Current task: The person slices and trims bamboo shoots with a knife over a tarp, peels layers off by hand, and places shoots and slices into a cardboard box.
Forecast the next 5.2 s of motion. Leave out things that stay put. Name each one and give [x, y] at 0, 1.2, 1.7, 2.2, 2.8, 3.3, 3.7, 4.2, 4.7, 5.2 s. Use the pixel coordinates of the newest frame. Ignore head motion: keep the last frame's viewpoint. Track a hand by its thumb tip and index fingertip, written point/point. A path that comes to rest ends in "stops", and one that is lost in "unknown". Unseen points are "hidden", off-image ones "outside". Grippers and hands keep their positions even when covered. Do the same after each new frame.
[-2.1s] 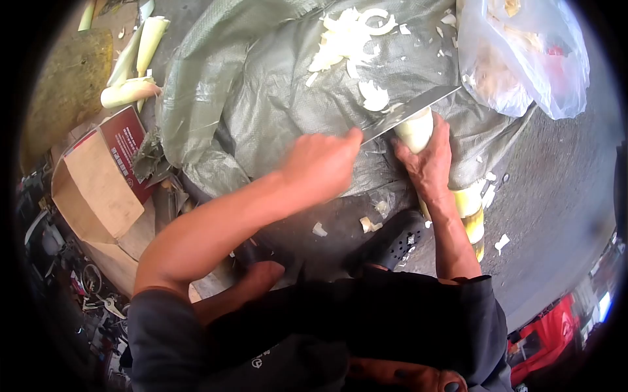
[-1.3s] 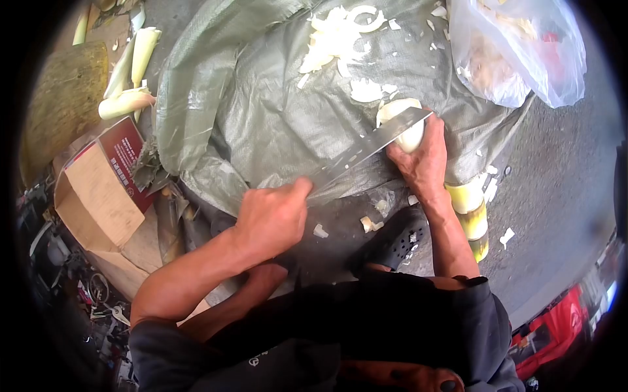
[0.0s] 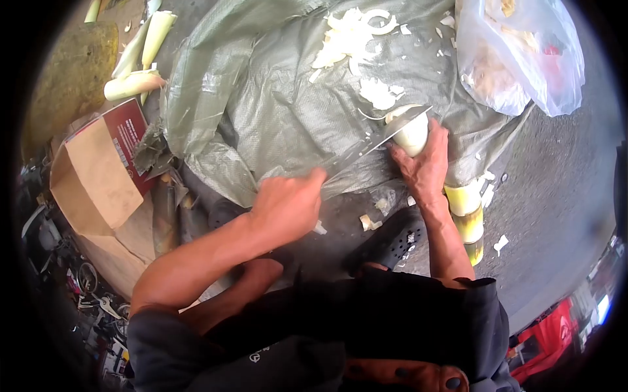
steel cleaver: [371, 145] hidden [351, 40] [353, 122] [386, 112] [394, 91] [368, 134] [419, 91] [387, 110] [403, 106]
long peeled bamboo shoot: [413, 142] [414, 137] [414, 137] [411, 129] [414, 129] [416, 130] [414, 130] [418, 131] stops
left hand: [314, 191]/[315, 181] [331, 136]/[332, 124] [303, 79]/[306, 71] [306, 160]/[306, 152] [328, 159]/[329, 149] [339, 133]/[338, 121] [308, 180]/[310, 170] [367, 130]/[369, 119] [325, 159]/[324, 145] [344, 148]/[346, 137]
right hand: [394, 147]/[427, 118] [397, 143]/[429, 114] [399, 143]/[428, 117] [393, 134]/[432, 107] [396, 132]/[427, 104] [397, 136]/[434, 106] [394, 136]/[431, 107] [399, 135]/[429, 106] [399, 130]/[437, 101] [401, 130]/[431, 101]

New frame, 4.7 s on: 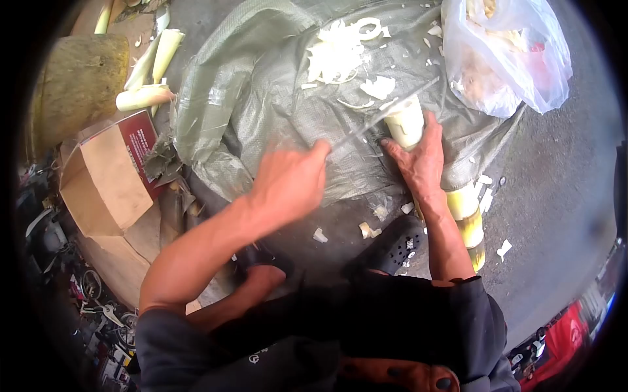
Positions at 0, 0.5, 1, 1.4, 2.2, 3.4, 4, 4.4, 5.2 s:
steel cleaver: [376, 119] [393, 115] [392, 78] [369, 145] [418, 101] [342, 69] [352, 96] [312, 97] [311, 102]
long peeled bamboo shoot: [408, 136] [411, 136] [412, 139] [410, 139] [413, 143] [416, 157] [403, 160] [381, 160] [401, 162]
left hand: [320, 166]/[319, 153] [339, 156]/[341, 146] [353, 125]/[348, 115] [313, 190]/[314, 180] [373, 139]/[372, 129] [305, 130]/[303, 117] [318, 150]/[317, 139] [304, 157]/[305, 147] [298, 151]/[300, 151]
right hand: [391, 138]/[426, 108] [393, 138]/[421, 109] [396, 142]/[428, 115] [394, 141]/[424, 116] [392, 144]/[414, 118] [399, 148]/[416, 120] [401, 134]/[406, 120] [376, 140]/[387, 119] [339, 29]/[331, 23]

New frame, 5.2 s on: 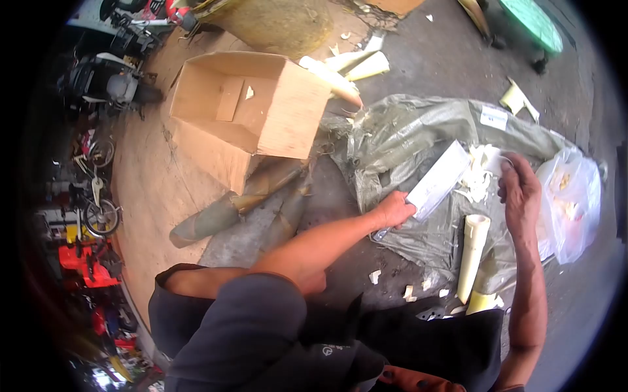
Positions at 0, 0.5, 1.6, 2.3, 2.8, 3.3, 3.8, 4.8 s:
steel cleaver: [435, 183] [440, 183] [457, 203] [451, 217] [451, 217] [451, 217] [451, 217] [448, 222]
long peeled bamboo shoot: [472, 255] [472, 255] [475, 241] [479, 243] [477, 254] [481, 261] [484, 262] [479, 249]
short piece of bamboo shoot layer: hidden hidden hidden hidden [473, 219] [450, 187] hidden hidden
left hand: [417, 209]/[413, 209] [412, 207]/[413, 206] [425, 219]/[426, 215] [463, 258]/[465, 217] [478, 229]/[478, 217] [447, 188]/[450, 178] unknown
right hand: [507, 167]/[503, 160] [465, 138]/[455, 137] [465, 246]/[490, 235] [467, 251]/[497, 239] [473, 262]/[488, 238] [482, 268]/[487, 241] [492, 256]/[497, 239] [482, 241]/[495, 233]

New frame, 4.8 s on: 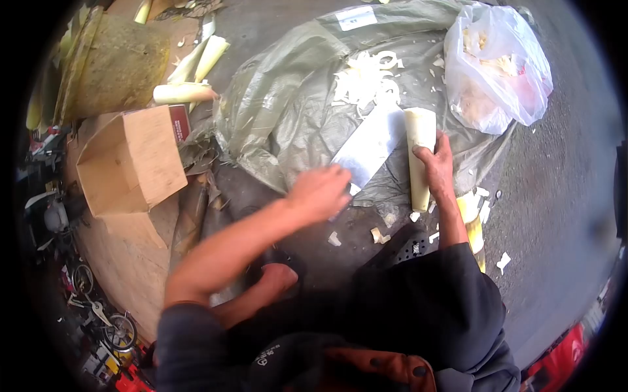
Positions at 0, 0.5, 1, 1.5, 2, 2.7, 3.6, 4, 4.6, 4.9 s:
steel cleaver: [367, 149] [372, 140] [371, 142] [370, 145] [399, 116] [375, 147] [384, 144] [404, 129] [395, 123] [374, 154]
long peeled bamboo shoot: [420, 157] [425, 159] [405, 141] [405, 144] [406, 141] [413, 150] stops
left hand: [345, 198]/[344, 176] [341, 190]/[342, 165] [328, 170]/[330, 158] [319, 186]/[322, 175] [358, 150]/[357, 142] [321, 182]/[324, 174] [334, 179]/[332, 172] [359, 165]/[358, 157] [350, 158]/[349, 150] [329, 189]/[329, 179]
right hand: [417, 148]/[430, 131] [422, 140]/[429, 135] [396, 150]/[418, 128] [394, 151]/[417, 128] [394, 149]/[416, 127] [400, 154]/[424, 131] [400, 154]/[422, 129] [399, 154]/[422, 129] [403, 163]/[427, 135] [401, 158]/[425, 133]

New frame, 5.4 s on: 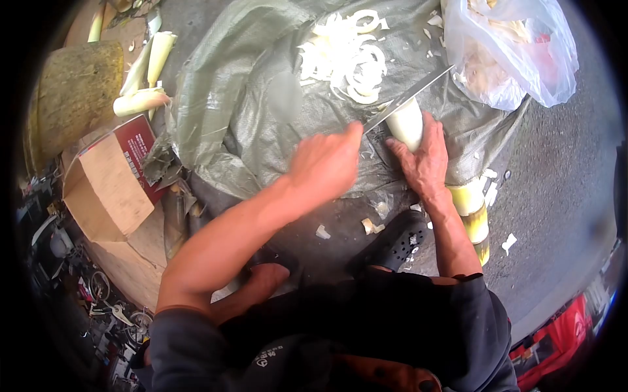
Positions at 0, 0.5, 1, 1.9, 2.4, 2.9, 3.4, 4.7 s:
steel cleaver: [402, 101] [383, 113] [383, 136] [420, 113] [403, 110] [412, 96] [408, 81] [422, 90]
long peeled bamboo shoot: [408, 135] [409, 134] [411, 135] [410, 139] [408, 134] [413, 140] [420, 149] [414, 138]
left hand: [349, 148]/[348, 137] [322, 169]/[320, 158] [317, 191]/[316, 185] [358, 166]/[357, 153] [343, 163]/[344, 149] [355, 144]/[355, 130] [355, 125]/[354, 113] [375, 126]/[376, 111]

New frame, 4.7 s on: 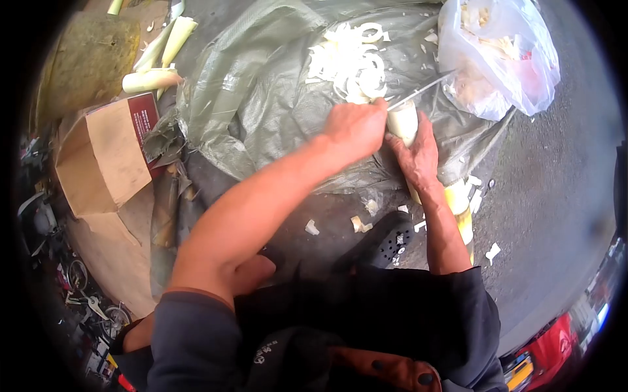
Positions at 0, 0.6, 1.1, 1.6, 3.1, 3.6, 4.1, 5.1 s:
steel cleaver: [415, 94] [357, 135] [392, 105] [395, 93] [378, 83] [373, 123] [393, 86] [411, 92]
left hand: [372, 122]/[373, 111] [299, 176]/[298, 168] [348, 162]/[347, 148] [347, 131]/[347, 119] [329, 132]/[327, 119] [315, 170]/[315, 160] [350, 125]/[348, 115] [365, 131]/[362, 122]

